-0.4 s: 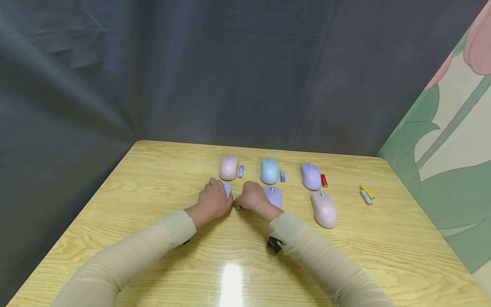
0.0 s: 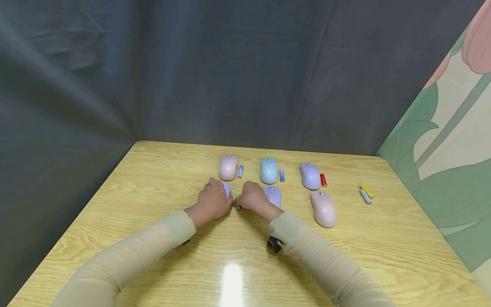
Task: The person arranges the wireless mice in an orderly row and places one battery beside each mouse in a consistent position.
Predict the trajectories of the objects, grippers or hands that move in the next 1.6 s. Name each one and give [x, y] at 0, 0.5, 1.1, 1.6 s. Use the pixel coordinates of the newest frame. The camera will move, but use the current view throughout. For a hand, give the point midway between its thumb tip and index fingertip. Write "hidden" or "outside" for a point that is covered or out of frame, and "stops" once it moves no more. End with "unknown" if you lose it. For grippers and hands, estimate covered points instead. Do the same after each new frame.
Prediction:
right hand: [244, 205] [244, 204] [258, 188] [292, 170]

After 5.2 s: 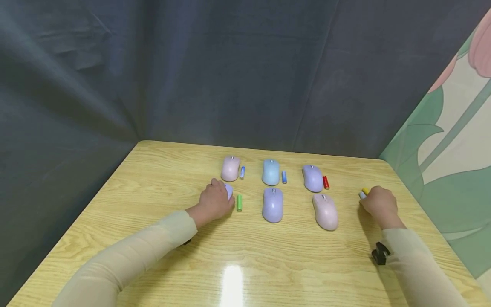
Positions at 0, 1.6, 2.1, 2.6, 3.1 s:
pale gray-blue battery: [363, 197] [360, 200] [355, 195] [348, 192] [337, 191]
right hand: [372, 202] [365, 203] [360, 198] [353, 195] [342, 193]

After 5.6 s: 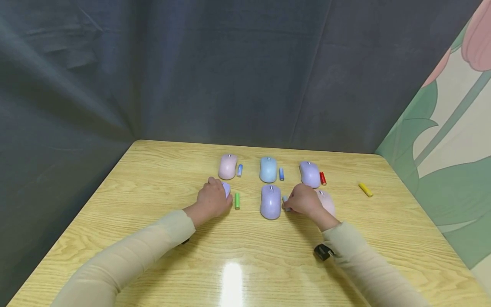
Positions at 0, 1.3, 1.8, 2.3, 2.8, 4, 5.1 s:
right hand: [295, 208] [292, 208] [294, 208] [293, 208] [295, 207] [349, 183] [375, 185]

